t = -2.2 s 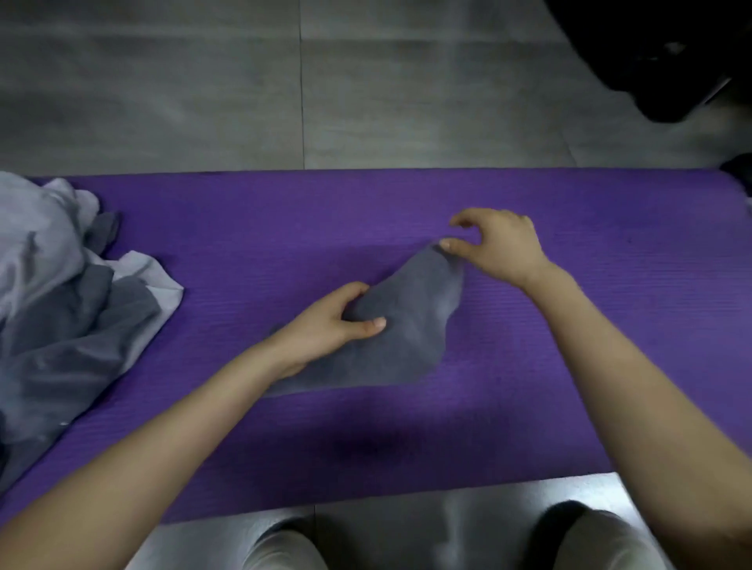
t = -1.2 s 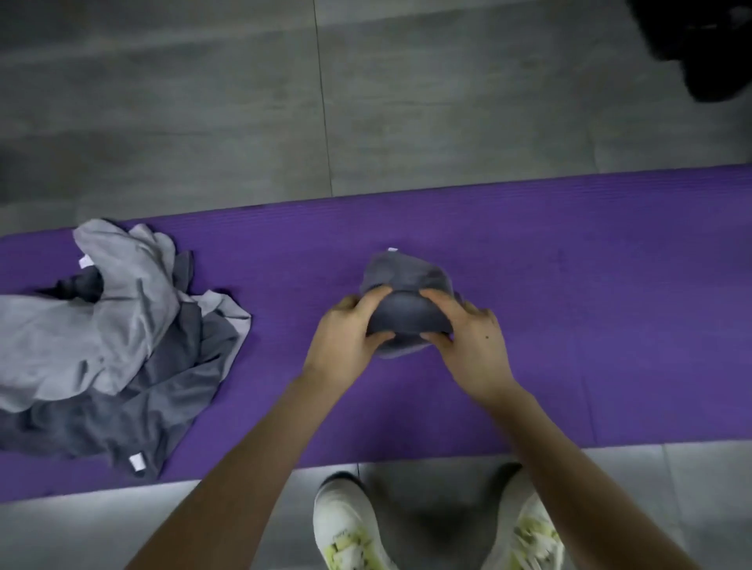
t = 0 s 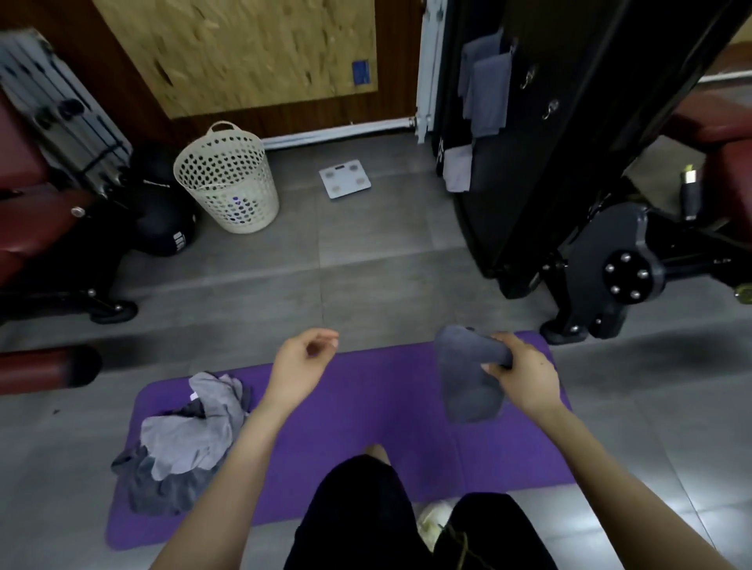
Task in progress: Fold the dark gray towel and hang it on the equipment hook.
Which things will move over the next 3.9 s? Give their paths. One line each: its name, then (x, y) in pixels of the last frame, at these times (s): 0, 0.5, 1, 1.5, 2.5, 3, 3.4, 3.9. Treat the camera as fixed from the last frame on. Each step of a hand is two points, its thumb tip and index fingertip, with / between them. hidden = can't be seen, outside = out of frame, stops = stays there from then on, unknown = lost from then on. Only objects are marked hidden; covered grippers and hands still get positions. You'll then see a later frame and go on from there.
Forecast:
dark gray towel: (469, 373) (462, 247) (433, 94) (465, 52) (505, 64) (513, 79) stops
left hand: (334, 344)/(341, 340) (308, 225)/(314, 221) (393, 72)/(397, 74) (476, 41)/(477, 52) (521, 70)/(517, 70) (526, 83)/(523, 84) (525, 85)/(522, 86) (526, 78)/(517, 82)
right hand: (492, 363)/(488, 340) (476, 233)/(477, 218) (450, 105)/(452, 88) (478, 63)/(477, 51) (520, 79)/(525, 66) (525, 88)/(527, 89) (521, 95)/(525, 91) (519, 95)/(525, 84)

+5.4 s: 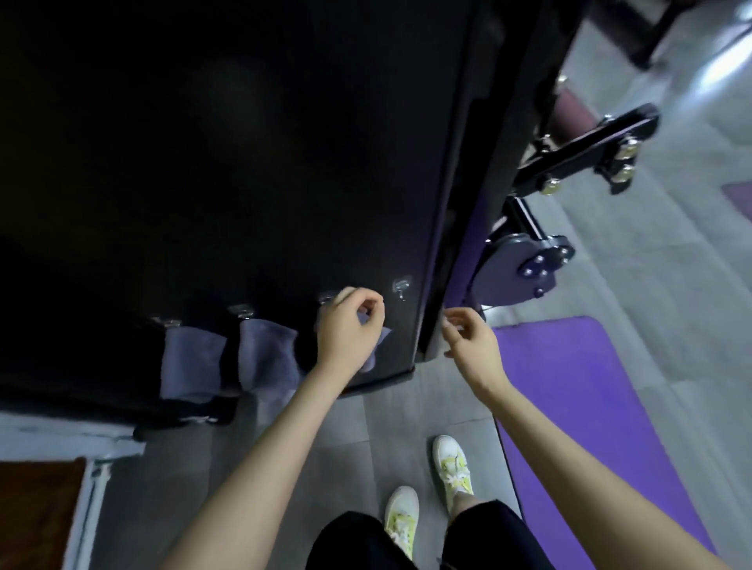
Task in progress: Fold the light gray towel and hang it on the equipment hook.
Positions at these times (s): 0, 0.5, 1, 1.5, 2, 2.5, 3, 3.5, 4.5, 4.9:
left hand: (376, 304)/(383, 305) (627, 346)/(626, 351) outside outside unknown
right hand: (442, 323)/(441, 317) (716, 478)/(714, 469) outside outside outside outside outside outside outside outside

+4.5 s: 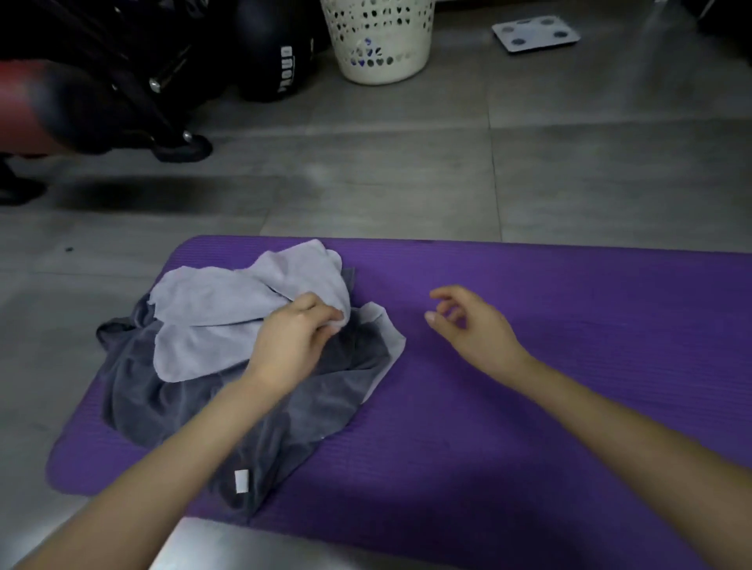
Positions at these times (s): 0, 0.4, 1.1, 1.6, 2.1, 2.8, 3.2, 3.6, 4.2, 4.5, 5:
light gray towel with white logo: (249, 303) (436, 329) (745, 383) (623, 361) (693, 354) outside outside outside (567, 383) (563, 395) (611, 404)
left hand: (332, 324)/(337, 319) (559, 271)/(546, 264) (610, 295)/(601, 294) (537, 404)/(518, 379) (534, 293)/(544, 292) (613, 198)/(630, 175) (670, 162)/(652, 197) (722, 130)/(619, 166) (559, 300)/(549, 303) (664, 363)/(649, 361) (732, 427)/(708, 426)
right hand: (426, 315)/(426, 296) (556, 302)/(552, 223) outside (662, 373)/(654, 354) (715, 304)/(725, 312) outside outside outside outside/(751, 357) outside outside

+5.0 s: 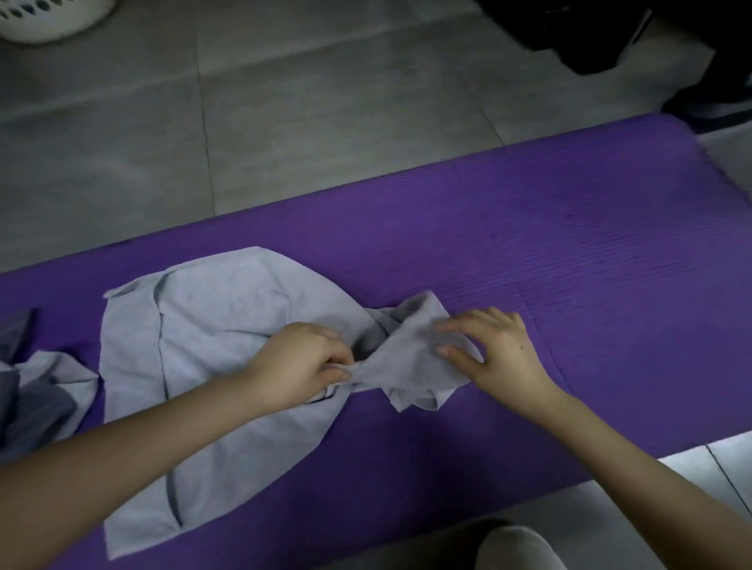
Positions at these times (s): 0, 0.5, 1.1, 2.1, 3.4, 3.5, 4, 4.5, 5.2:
light gray towel with white logo: (276, 382) (261, 388) (244, 395) (317, 301) (384, 326) (391, 316) (403, 314) (390, 321) (389, 319)
left hand: (352, 371)/(346, 372) (223, 325)/(222, 327) (165, 349)/(176, 342) (413, 311)/(407, 284) (476, 330)/(469, 320) (468, 292)/(460, 281) (446, 261)/(428, 242) (439, 281)/(420, 258) (440, 285)/(422, 262)
right hand: (441, 344)/(433, 333) (388, 406)/(378, 413) (363, 359)/(372, 351) (520, 287)/(542, 267) (653, 292)/(657, 277) (605, 252)/(613, 238) (559, 328)/(548, 318) (536, 254)/(537, 253) (557, 221)/(563, 208)

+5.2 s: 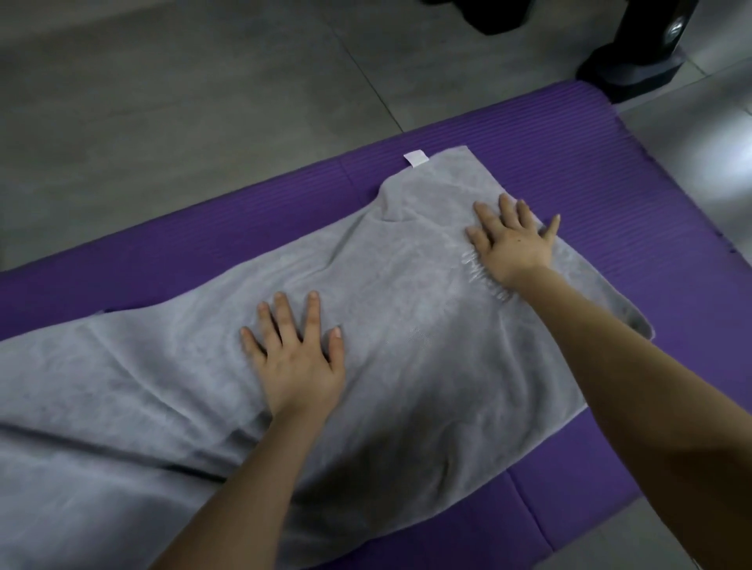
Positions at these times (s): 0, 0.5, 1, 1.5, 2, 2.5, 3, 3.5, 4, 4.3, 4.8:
light gray towel with white logo: (270, 388) (290, 403) (244, 439) (198, 504) (144, 534) (111, 504) (107, 509) (107, 509) (249, 438) (308, 403) (312, 387)
left hand: (332, 332)/(309, 300) (184, 473)/(191, 458) outside outside outside outside outside (142, 458)/(161, 460) (357, 364)/(358, 343) (423, 343)/(409, 323) (438, 281)/(412, 253)
right hand: (471, 227)/(479, 206) (303, 456)/(308, 433) outside outside (45, 407)/(93, 363) (99, 303)/(106, 289) (167, 323)/(164, 304) (509, 395)/(516, 371) (639, 329)/(647, 313) (657, 341)/(654, 327) (515, 188)/(532, 172)

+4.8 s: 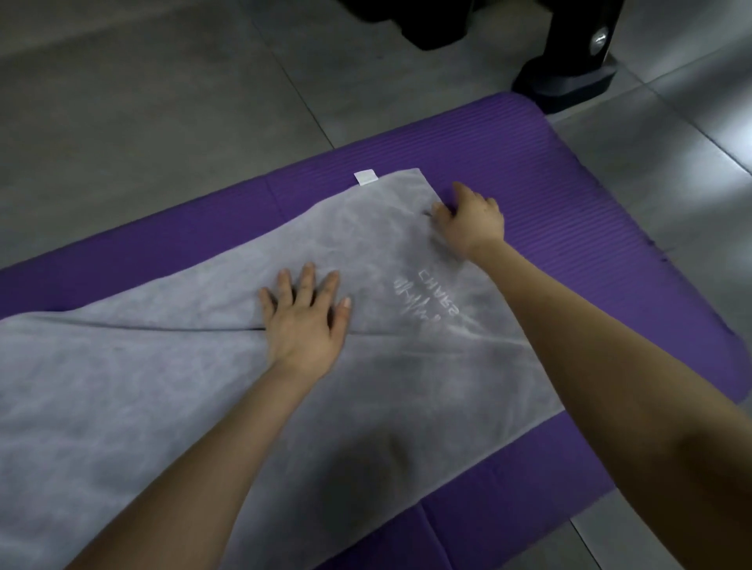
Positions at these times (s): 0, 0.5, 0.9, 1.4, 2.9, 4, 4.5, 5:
light gray towel with white logo: (223, 411) (248, 388) (253, 378) (223, 406) (64, 501) outside outside outside
left hand: (347, 299)/(333, 269) (357, 292)/(339, 263) (353, 268)/(340, 236) (298, 317)/(300, 313) (71, 491)/(55, 520) outside outside outside
right hand: (437, 202)/(458, 185) (440, 154)/(432, 157) (453, 169)/(458, 160) (540, 326)/(549, 329) (131, 278)/(153, 282) outside outside outside

